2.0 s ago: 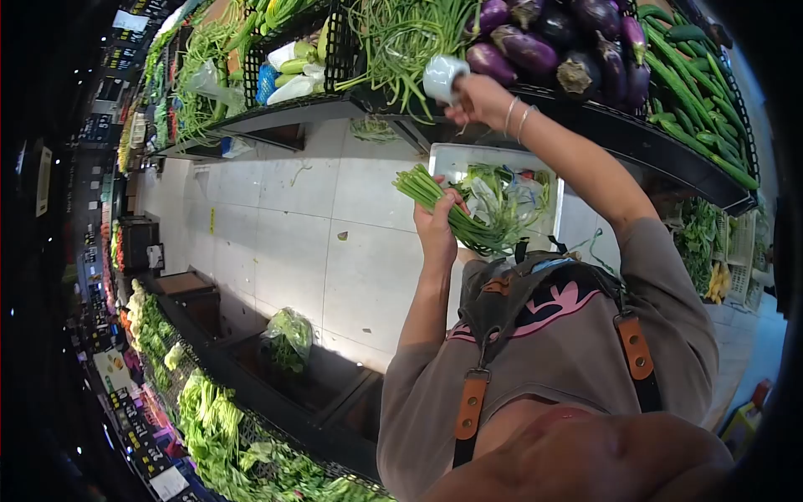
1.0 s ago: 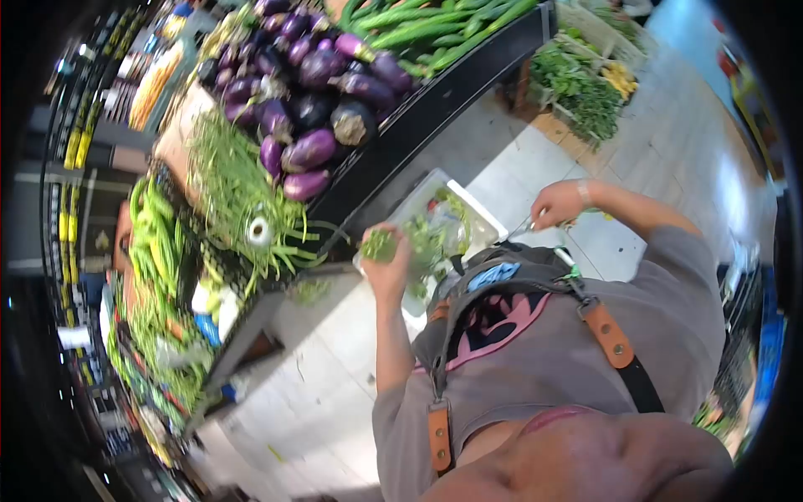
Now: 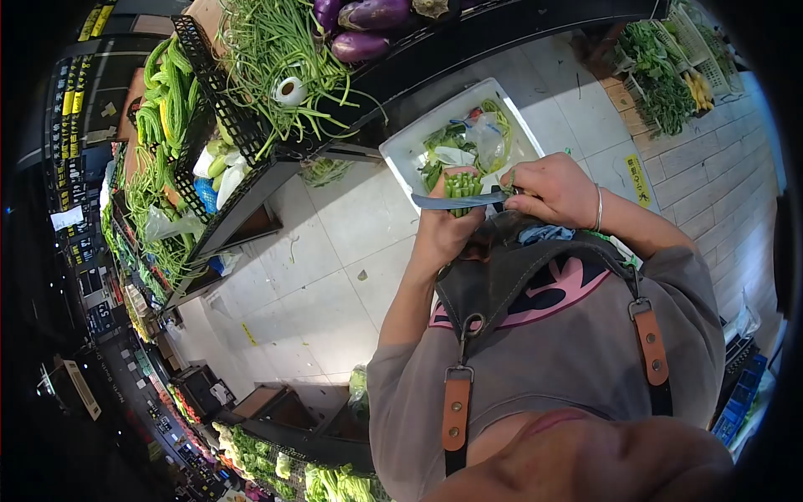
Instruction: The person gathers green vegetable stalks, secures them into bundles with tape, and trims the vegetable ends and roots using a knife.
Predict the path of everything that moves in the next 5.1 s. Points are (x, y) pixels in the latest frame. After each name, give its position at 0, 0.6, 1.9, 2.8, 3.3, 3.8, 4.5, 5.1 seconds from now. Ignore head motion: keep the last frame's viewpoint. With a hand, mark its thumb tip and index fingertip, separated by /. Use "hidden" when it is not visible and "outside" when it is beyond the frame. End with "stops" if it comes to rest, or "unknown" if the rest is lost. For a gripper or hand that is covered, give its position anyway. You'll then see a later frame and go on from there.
bundle of green garlic scapes: (463, 192) (485, 203) (477, 198) (484, 199) (494, 218) (442, 196) (417, 194) (444, 191)
curved knife with wooden handle: (483, 198) (495, 201) (490, 191) (490, 182) (497, 197) (500, 131) (459, 148) (460, 202)
left hand: (484, 207)/(476, 179) (501, 214)/(492, 186) (502, 215)/(499, 172) (511, 218)/(491, 154) (511, 241)/(498, 170) (472, 207)/(463, 187) (440, 176)/(423, 175) (465, 192)/(454, 182)
right hand: (513, 208)/(513, 187) (524, 205)/(536, 193) (525, 190)/(534, 176) (524, 181)/(534, 169) (528, 194)/(534, 181) (505, 161)/(509, 164) (453, 159)/(458, 186) (486, 201)/(501, 185)

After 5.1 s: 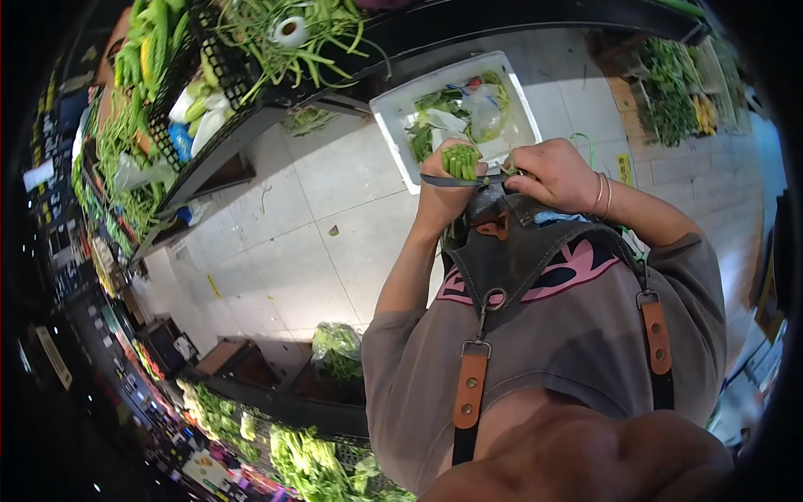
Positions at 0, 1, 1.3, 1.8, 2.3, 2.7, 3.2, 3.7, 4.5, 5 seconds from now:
bundle of green garlic scapes: (460, 164) (476, 176) (473, 175) (477, 180) (452, 191) (452, 195) (454, 175) (413, 119) (321, 173) (339, 170)
curved knife with wooden handle: (481, 181) (494, 177) (488, 179) (488, 180) (476, 190) (468, 190) (478, 131) (493, 97) (287, 154) (290, 172)
left hand: (484, 169)/(473, 157) (498, 186)/(494, 162) (497, 184)/(492, 154) (506, 194)/(503, 160) (477, 206)/(482, 170) (472, 217)/(481, 173) (473, 184)/(470, 147) (435, 131)/(424, 119) (326, 189)/(345, 150) (346, 191)/(364, 143)
right hand: (510, 185)/(526, 171) (518, 176)/(530, 166) (515, 177)/(530, 167) (516, 181)/(530, 172) (498, 196)/(515, 189) (488, 192)/(501, 183) (502, 137)/(513, 164) (463, 126)/(464, 127) (305, 167)/(323, 159) (337, 172)/(328, 152)

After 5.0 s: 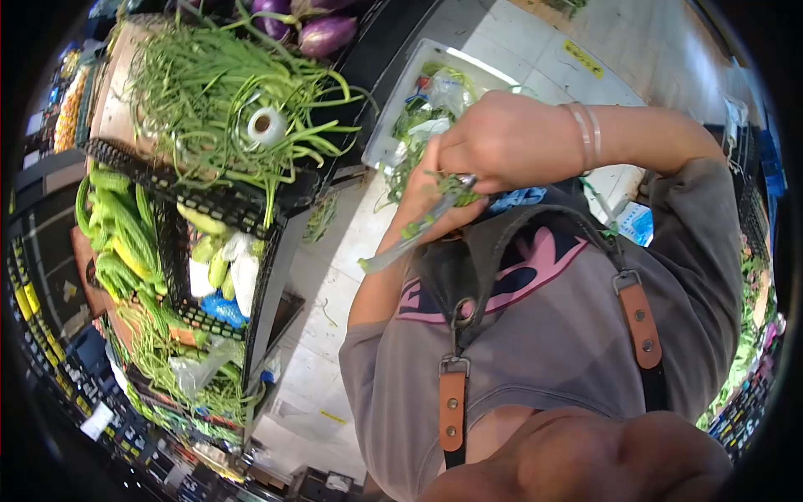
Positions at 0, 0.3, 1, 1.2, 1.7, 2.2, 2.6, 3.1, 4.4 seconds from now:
bundle of green garlic scapes: (457, 192) (451, 196) (436, 207) (439, 204) (441, 209) (419, 189) (443, 185) (447, 194) (443, 188)
curved knife with wooden handle: (430, 217) (425, 224) (408, 213) (405, 211) (418, 211) (448, 153) (452, 181) (449, 187) (482, 151)
left hand: (481, 205)/(460, 150) (480, 207)/(475, 173) (470, 216)/(475, 195) (467, 221)/(464, 202) (472, 226)/(455, 193) (446, 199)/(430, 173) (468, 196)/(461, 160) (470, 209)/(463, 161) (469, 202)/(457, 147)
right hand: (483, 180)/(463, 165) (465, 201)/(455, 186) (457, 209)/(433, 196) (460, 203)/(448, 186) (464, 196)/(460, 178) (476, 163)/(478, 144) (483, 180)/(496, 165) (479, 186)/(490, 167) (488, 162)/(498, 161)

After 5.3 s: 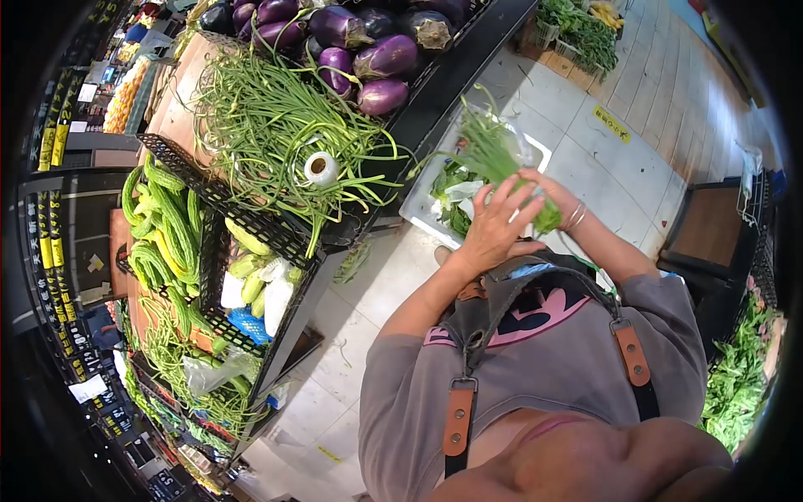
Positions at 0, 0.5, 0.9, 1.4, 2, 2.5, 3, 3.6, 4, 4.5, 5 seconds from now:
bundle of green garlic scapes: (504, 169) (539, 164) (497, 132) (415, 156) (443, 151) (454, 152) (420, 160) (418, 177) (430, 178) (436, 178) (426, 144)
curved knife with wooden handle: (554, 195) (587, 183) (599, 167) (576, 129) (495, 119) (488, 146) (469, 133) (454, 163) (465, 140) (458, 131) (404, 85)
left hand: (537, 238)/(539, 201) (488, 143)/(546, 132) (503, 110)/(508, 98) (452, 162)/(446, 148) (484, 199)/(458, 156) (486, 182)/(457, 149) (445, 184)/(417, 162) (444, 184)/(410, 165) (463, 215)/(427, 170) (470, 211)/(440, 163) (438, 128)/(441, 119)
right hand: (523, 161)/(510, 173) (583, 225)/(565, 209) (568, 213)/(566, 170) (532, 151)/(535, 137) (482, 173)/(478, 167) (471, 173)/(482, 158) (463, 181)/(471, 175) (458, 220)/(445, 156) (459, 187)/(455, 168) (454, 194)/(445, 127) (427, 118)/(411, 111)

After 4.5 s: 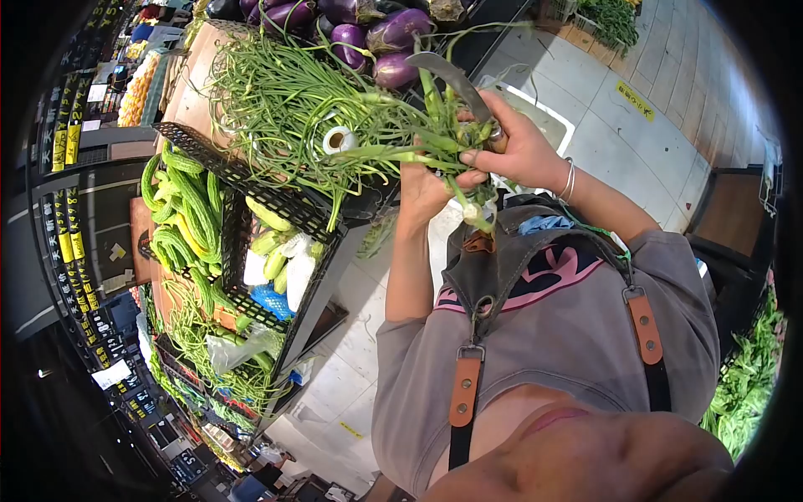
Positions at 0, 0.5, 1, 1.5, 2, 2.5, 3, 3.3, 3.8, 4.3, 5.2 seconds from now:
bundle of green garlic scapes: (452, 146) (441, 112) (443, 120) (439, 113) (430, 121) (490, 202) (463, 243) (451, 228) stops
curved knife with wooden handle: (472, 98) (415, 54) (489, 34) (458, 77) (531, 71) (520, 162) (479, 215) (521, 218) (485, 234) (489, 234) (483, 227)
left hand: (487, 179)/(456, 131) (453, 96)/(456, 88) (419, 94)/(430, 91) (432, 95)/(435, 94) (454, 116)/(446, 110) (506, 206)/(500, 185) (470, 252)/(468, 244) (460, 228)/(455, 221) stops
right hand: (471, 161)/(459, 94) (440, 86)/(424, 80) (487, 75)/(490, 74) (465, 113)/(472, 107) (505, 106)/(505, 95) (497, 182)/(515, 165) (467, 230)/(473, 222) (521, 226)/(516, 233) (480, 237)/(485, 237) (487, 237)/(489, 238) (481, 231)/(483, 234)

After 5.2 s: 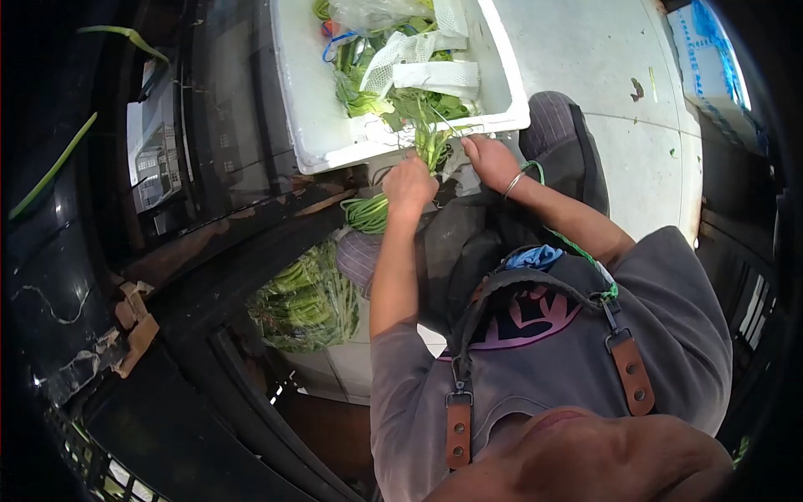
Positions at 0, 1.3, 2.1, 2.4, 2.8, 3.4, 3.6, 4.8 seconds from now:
bundle of green garlic scapes: (404, 183) (399, 177) (401, 176) (406, 156) (407, 167) (423, 187) (414, 164) (407, 169)
curved knife with wooden handle: (459, 136) (437, 128) (444, 128) (464, 97) (449, 137) (446, 135) (469, 97) (467, 122)
left hand: (424, 179)/(412, 168) (416, 179)/(408, 165) (414, 184)/(402, 165) (421, 158)/(407, 143) (422, 174)/(406, 161) (434, 195)/(424, 175) (423, 169)/(417, 156) (417, 170)/(410, 154)
right hand: (463, 142)/(471, 148) (451, 138)/(465, 140) (454, 129)/(467, 148) (480, 112)/(480, 123) (461, 144)/(473, 152) (452, 141)/(466, 147) (474, 109)/(478, 139) (474, 123)/(490, 137)

